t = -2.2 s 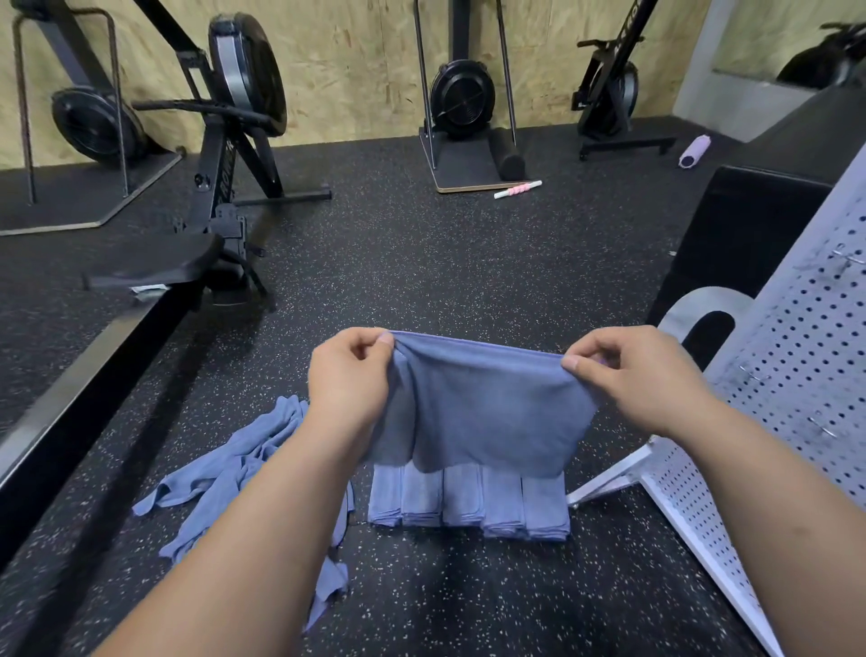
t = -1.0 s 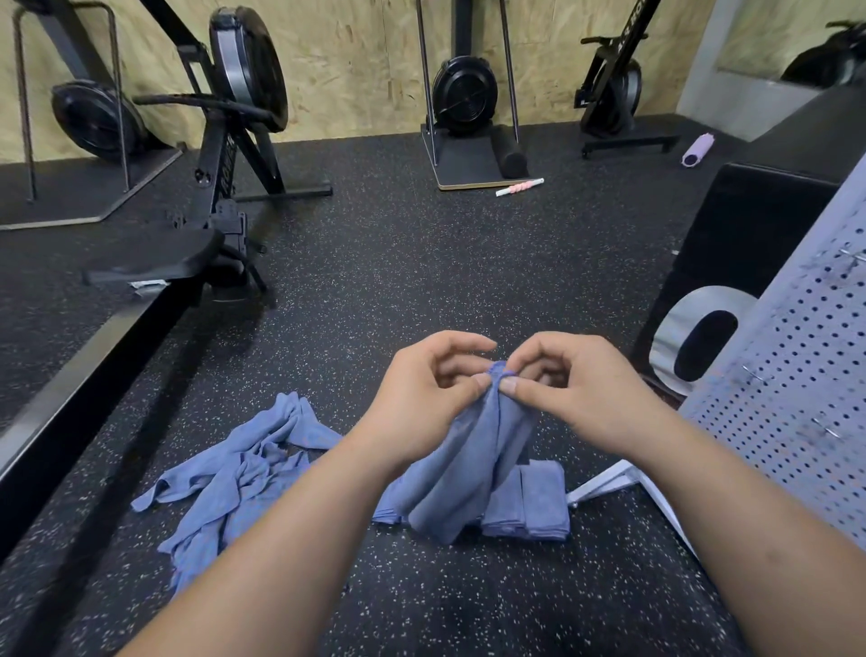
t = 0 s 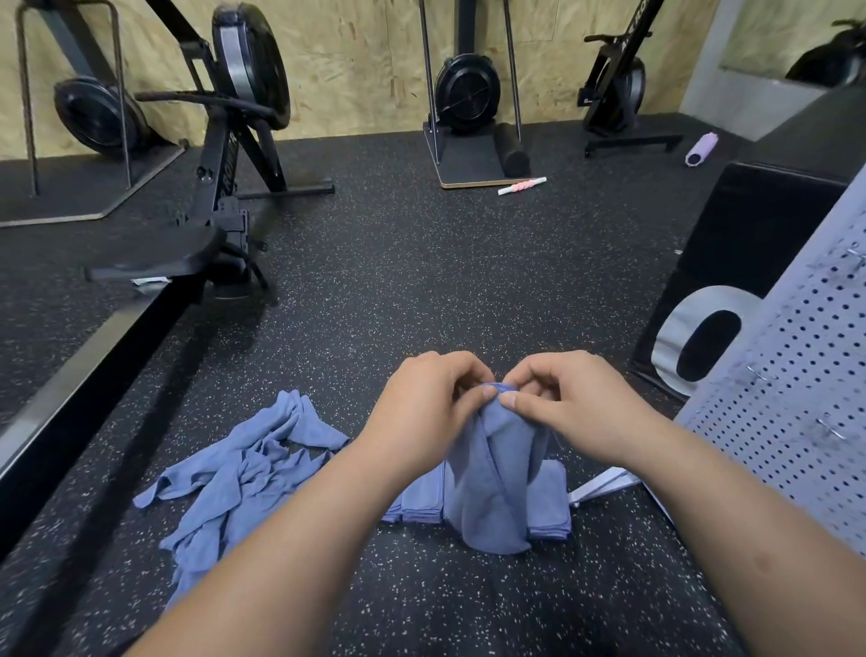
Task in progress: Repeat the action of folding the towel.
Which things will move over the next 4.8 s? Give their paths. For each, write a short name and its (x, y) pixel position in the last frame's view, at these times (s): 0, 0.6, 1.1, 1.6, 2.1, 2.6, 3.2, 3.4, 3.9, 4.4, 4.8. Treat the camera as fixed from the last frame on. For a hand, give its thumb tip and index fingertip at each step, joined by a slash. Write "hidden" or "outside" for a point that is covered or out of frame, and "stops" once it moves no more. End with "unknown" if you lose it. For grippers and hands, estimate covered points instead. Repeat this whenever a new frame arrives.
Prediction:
blue towel with Yoga Fitness logo: (495, 467) (481, 440) (465, 383) (488, 396) (507, 391) (491, 412) (509, 417) (505, 451) (494, 420) (489, 446) (508, 426)
left hand: (492, 388)/(487, 388) (417, 338)/(418, 344) (361, 313)/(366, 317) (372, 332)/(376, 335) (357, 352)/(364, 362) (358, 314)/(371, 318) (400, 355)/(395, 358) (441, 368)/(444, 373) (483, 378)/(481, 378) (480, 383)/(489, 382) (478, 384)/(476, 358)
right hand: (504, 400)/(507, 401) (542, 392)/(546, 389) (579, 368)/(598, 380) (620, 325)/(619, 324) (592, 323)/(587, 333) (622, 307)/(610, 320) (597, 331)/(595, 344) (554, 352)/(550, 364) (501, 376)/(503, 374) (498, 380)/(498, 378) (519, 371)/(518, 367)

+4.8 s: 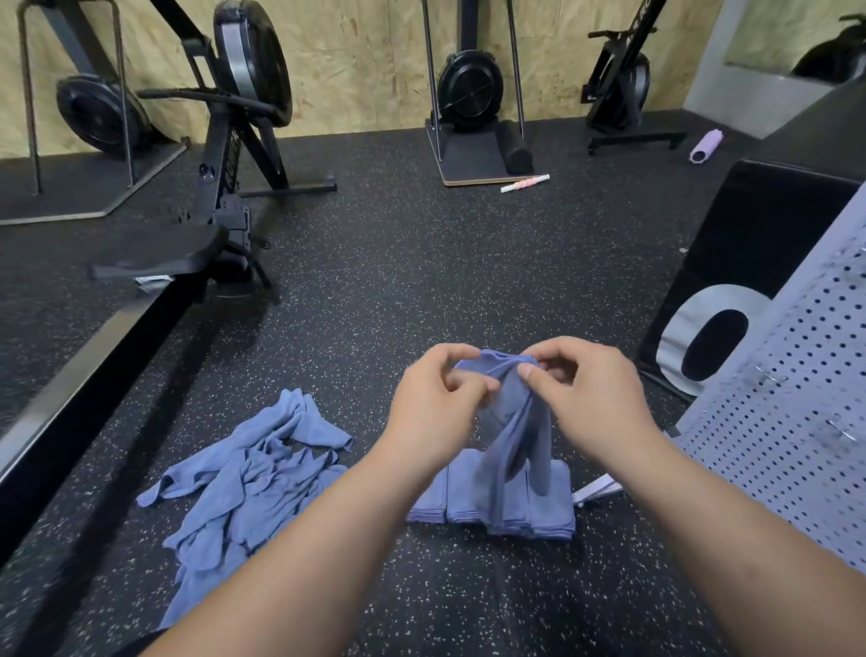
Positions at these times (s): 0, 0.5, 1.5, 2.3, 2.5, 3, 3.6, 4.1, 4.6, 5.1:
blue towel with Yoga Fitness logo: (514, 427) (511, 435) (493, 425) (495, 420) (477, 383) (480, 374) (504, 375) (525, 437) (495, 416) (501, 415)
left hand: (484, 384)/(482, 358) (444, 362)/(448, 362) (426, 359)/(433, 337) (457, 332)/(466, 324) (405, 308)/(415, 301) (344, 344)/(358, 339) (374, 316)/(384, 342) (510, 370)/(529, 364) (472, 356)/(470, 361) (472, 361)/(492, 344)
right hand: (525, 371)/(524, 368) (559, 364)/(556, 365) (545, 373)/(546, 370) (526, 458)/(531, 439) (536, 452)/(564, 428) (575, 371)/(582, 360) (593, 327)/(617, 334) (530, 381)/(559, 367) (541, 370)/(571, 362) (550, 368)/(546, 356)

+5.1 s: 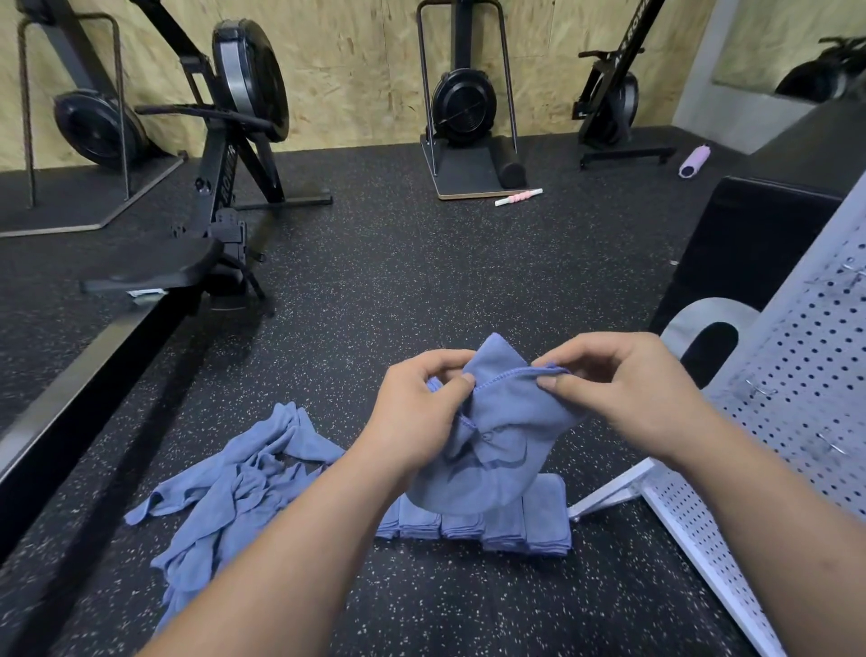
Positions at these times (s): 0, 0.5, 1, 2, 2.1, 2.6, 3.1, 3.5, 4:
blue towel with Yoga Fitness logo: (494, 431) (507, 441) (510, 375) (503, 389) (501, 409) (505, 381) (509, 378) (510, 373) (512, 352)
left hand: (464, 377)/(484, 360) (491, 395)/(518, 371) (377, 301)/(390, 339) (380, 332)/(377, 355) (402, 358)/(388, 357) (368, 346)/(354, 309) (408, 388)/(419, 337) (401, 376)/(414, 363) (391, 336)/(396, 335)
right hand: (541, 383)/(537, 372) (529, 396)/(527, 346) (613, 328)/(627, 319) (609, 327)/(629, 322) (590, 355)/(611, 330) (616, 341)/(600, 314) (592, 391)/(589, 338) (601, 373)/(596, 361) (616, 329)/(613, 325)

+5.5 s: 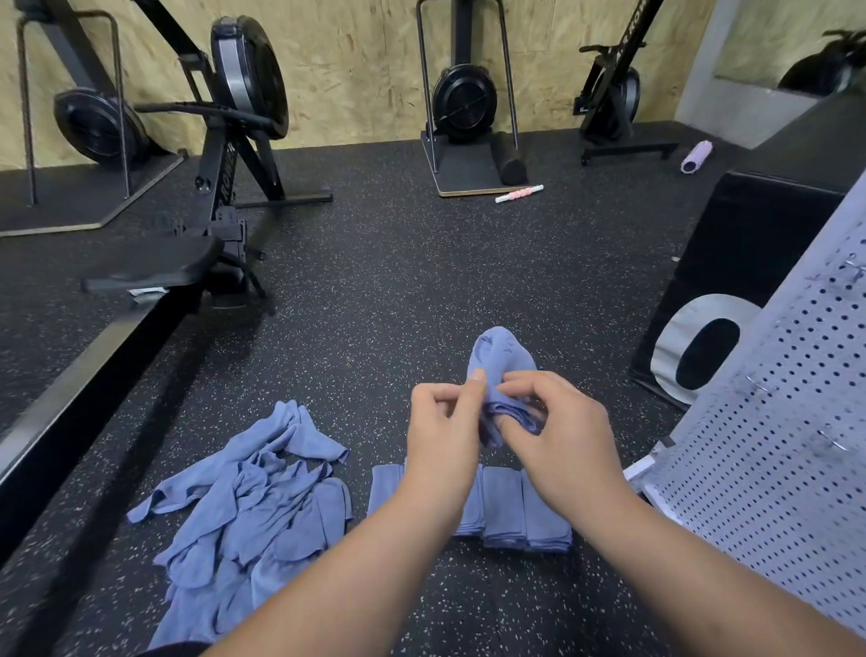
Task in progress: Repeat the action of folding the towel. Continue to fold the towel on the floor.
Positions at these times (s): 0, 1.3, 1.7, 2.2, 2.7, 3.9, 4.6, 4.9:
blue towel with Yoga Fitness logo: (501, 379) (494, 407) (460, 453) (404, 502) (380, 490) (386, 494) stops
left hand: (479, 378)/(468, 397) (480, 394)/(465, 397) (448, 456)/(427, 425) (388, 519)/(390, 482) (358, 502)/(366, 471) (365, 510)/(359, 482) (270, 524)/(257, 498) (252, 510)/(248, 507)
right hand: (504, 420)/(499, 395) (503, 404)/(499, 394) (472, 470)/(472, 450) (408, 512)/(404, 486) (382, 497)/(381, 470) (386, 497)/(386, 469) (371, 501)/(373, 471) (357, 490)/(356, 455)

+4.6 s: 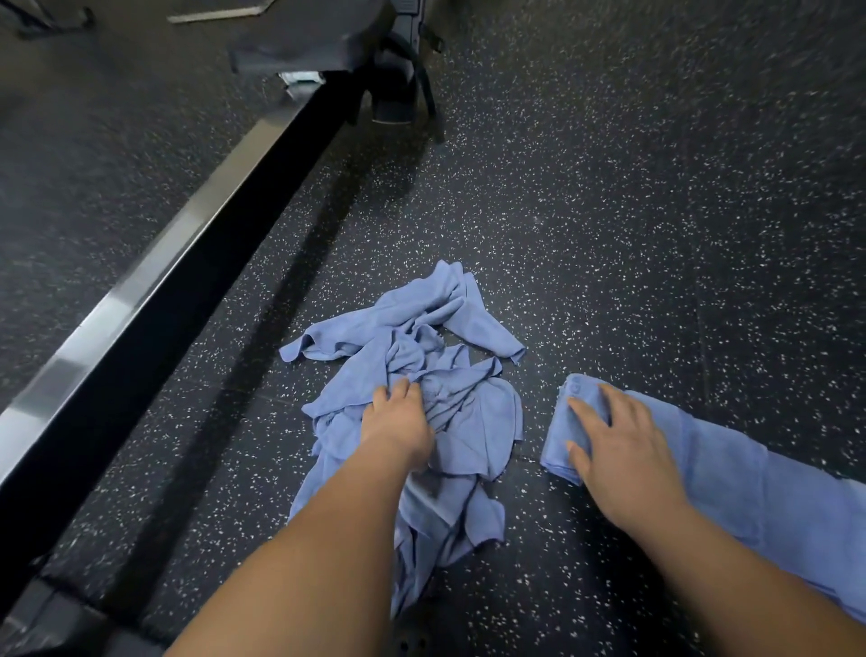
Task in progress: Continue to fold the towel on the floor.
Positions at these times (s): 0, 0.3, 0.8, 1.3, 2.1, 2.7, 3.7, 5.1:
blue towel: (440, 390) (438, 391) (429, 538) hidden hidden hidden hidden hidden
left hand: (426, 423)/(412, 384) (413, 411)/(407, 402) (442, 464)/(477, 416) unknown
right hand: (571, 447)/(577, 402) (567, 439)/(571, 382) (561, 568)/(557, 451) unknown

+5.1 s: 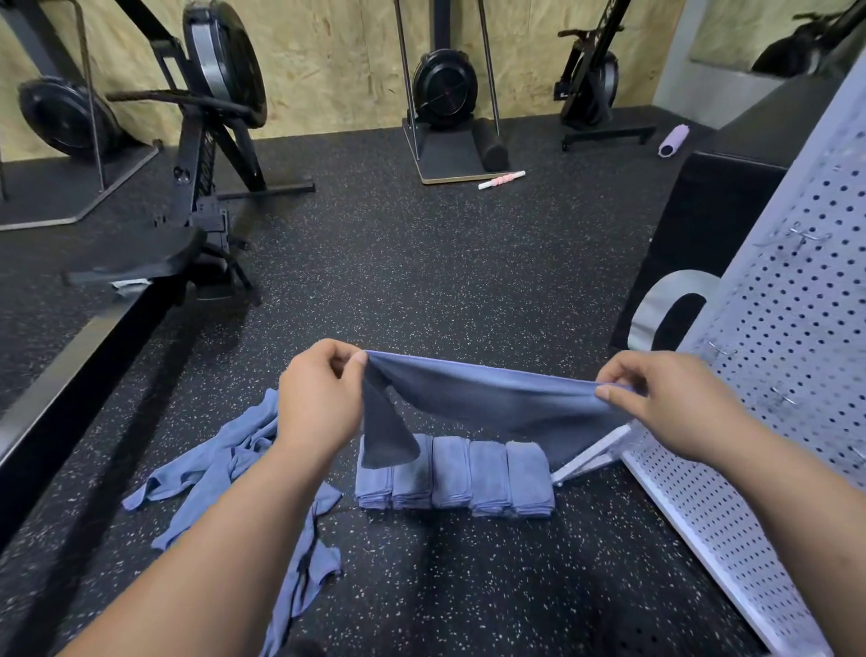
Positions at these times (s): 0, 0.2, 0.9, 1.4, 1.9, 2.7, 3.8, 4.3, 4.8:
blue towel: (487, 400) (487, 414) (491, 467) (495, 492) (498, 493) (492, 422) (519, 412) (515, 423) (504, 410)
left hand: (357, 352)/(362, 365) (375, 362)/(380, 370) (465, 393)/(477, 361) (497, 414)/(502, 386) (496, 424)/(498, 403) (371, 355)/(386, 344) (350, 373)/(358, 378) (344, 328)/(357, 339) (417, 359)/(422, 366)
right hand: (598, 390)/(607, 395) (595, 375)/(592, 370) (514, 411)/(520, 411) (504, 420)/(523, 402) (501, 440)/(512, 440) (612, 407)/(632, 409) (628, 350)/(635, 358) (651, 325)/(638, 328) (592, 354)/(587, 358)

